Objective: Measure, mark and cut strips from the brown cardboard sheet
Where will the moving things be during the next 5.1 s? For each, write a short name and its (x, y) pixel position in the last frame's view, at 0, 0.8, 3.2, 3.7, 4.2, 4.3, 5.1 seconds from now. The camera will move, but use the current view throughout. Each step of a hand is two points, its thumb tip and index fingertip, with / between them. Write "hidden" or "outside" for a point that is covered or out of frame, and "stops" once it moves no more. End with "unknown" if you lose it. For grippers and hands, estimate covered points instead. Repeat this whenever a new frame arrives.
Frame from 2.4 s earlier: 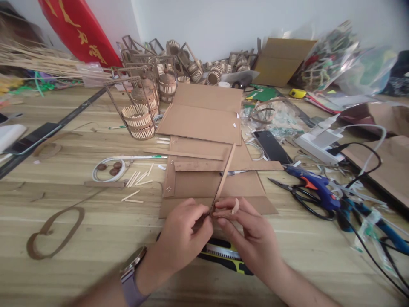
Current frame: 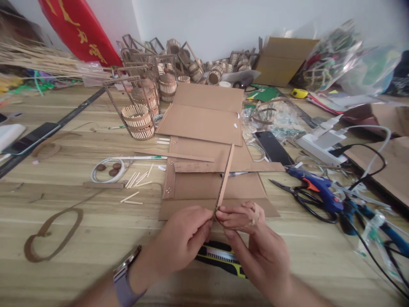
narrow brown cardboard strip with peeling paper layers: (221, 194) (215, 196) (212, 192) (211, 194) (212, 184) (215, 188) (212, 200)
left hand: (210, 219)/(208, 238) (213, 220)/(210, 237) (202, 216)/(205, 233) (201, 217)/(205, 231) (199, 211)/(205, 220) (200, 214)/(208, 222) (208, 220)/(207, 235)

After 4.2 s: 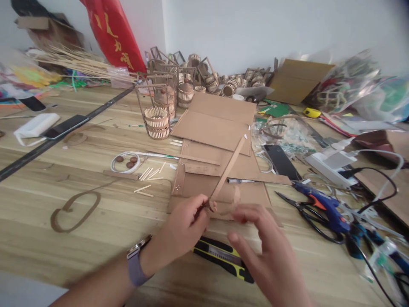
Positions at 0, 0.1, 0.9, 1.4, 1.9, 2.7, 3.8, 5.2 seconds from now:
narrow brown cardboard strip with peeling paper layers: (220, 186) (224, 189) (219, 200) (224, 199) (226, 200) (228, 199) (221, 201) (228, 199)
left hand: (206, 209)/(211, 217) (207, 212)/(213, 219) (214, 218)/(212, 233) (216, 218)/(214, 231) (214, 222)/(212, 228) (214, 218)/(213, 225) (217, 221)/(212, 236) (216, 214)/(213, 230)
right hand: (226, 238)/(229, 225) (223, 219)/(226, 204) (228, 223)/(222, 223) (233, 221)/(228, 223) (228, 224)/(228, 229) (234, 219)/(236, 221) (234, 223)/(231, 224) (229, 225)/(232, 224)

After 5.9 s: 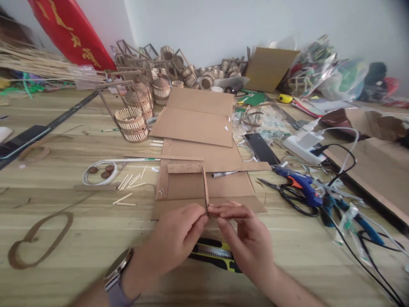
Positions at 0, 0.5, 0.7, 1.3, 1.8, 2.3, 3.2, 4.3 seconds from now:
narrow brown cardboard strip with peeling paper layers: (207, 200) (208, 198) (205, 203) (205, 202) (201, 207) (202, 207) (204, 203) (211, 201)
left hand: (203, 215)/(200, 231) (200, 213)/(199, 228) (203, 216)/(201, 232) (200, 215)/(204, 222) (195, 219)/(193, 233) (196, 220)/(193, 232) (203, 213)/(197, 230) (204, 215)/(206, 229)
right hand: (220, 218)/(221, 221) (215, 218)/(212, 221) (219, 218)/(216, 221) (217, 220)/(216, 223) (211, 224)/(212, 234) (217, 220)/(219, 225) (218, 222)/(216, 221) (220, 222)/(217, 224)

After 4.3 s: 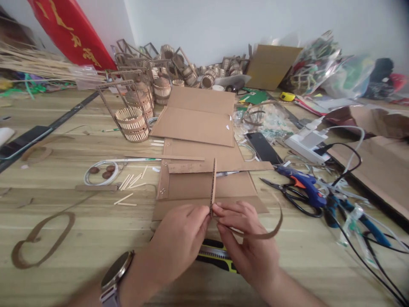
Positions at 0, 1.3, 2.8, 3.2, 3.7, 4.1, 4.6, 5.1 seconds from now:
narrow brown cardboard strip with peeling paper layers: (213, 201) (209, 207) (209, 202) (210, 207) (204, 205) (208, 207) stops
left hand: (206, 216)/(207, 230) (199, 219)/(197, 236) (207, 210)/(204, 229) (210, 215)/(203, 231) (201, 214)/(196, 232) (201, 214)/(197, 234) (214, 215)/(204, 225) (210, 215)/(204, 231)
right hand: (222, 223)/(219, 225) (215, 225)/(222, 235) (223, 219)/(225, 224) (231, 213)/(234, 218) (220, 224)/(219, 232) (222, 220)/(219, 221) (225, 225)/(221, 226) (222, 222)/(221, 225)

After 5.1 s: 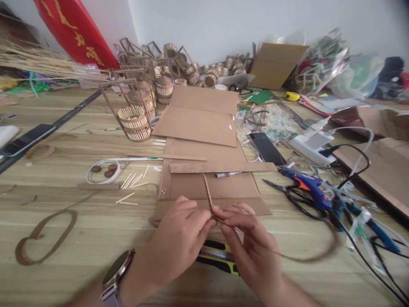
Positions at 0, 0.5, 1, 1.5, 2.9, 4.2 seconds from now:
left hand: (212, 216)/(206, 233) (214, 217)/(201, 237) (210, 212)/(201, 229) (211, 217)/(202, 236) (205, 214)/(205, 229) (202, 218)/(203, 233)
right hand: (224, 224)/(223, 227) (233, 216)/(232, 221) (221, 229)/(224, 228) (231, 221)/(229, 223) (230, 219)/(229, 222) (223, 225)/(227, 233)

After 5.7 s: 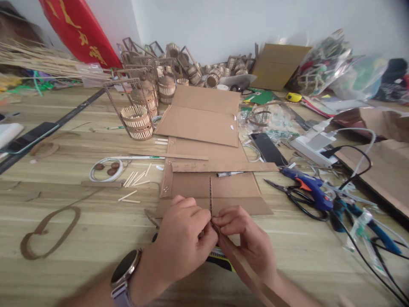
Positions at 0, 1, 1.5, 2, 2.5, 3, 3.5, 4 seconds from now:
narrow brown cardboard strip with peeling paper layers: (212, 213) (219, 230) (216, 225) (215, 223) (216, 214) (214, 214) (213, 208) (211, 209)
left hand: (203, 218)/(201, 237) (220, 231)/(203, 242) (207, 225)/(204, 242) (209, 224)/(208, 236) (212, 216)/(204, 235) (215, 219)/(204, 235) (204, 215)/(205, 228) (202, 215)/(196, 235)
right hand: (216, 226)/(221, 240) (221, 217)/(212, 218) (225, 214)/(214, 218) (228, 214)/(212, 215) (222, 229)/(219, 228) (224, 225)/(222, 228) (221, 226)/(217, 229) (219, 226)/(217, 231)

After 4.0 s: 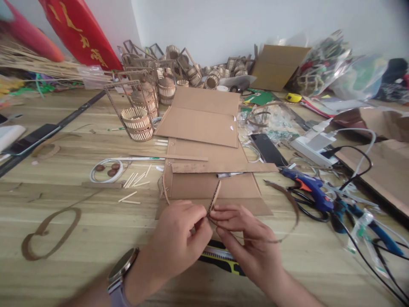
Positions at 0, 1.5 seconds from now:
left hand: (201, 216)/(195, 236) (210, 212)/(205, 225)

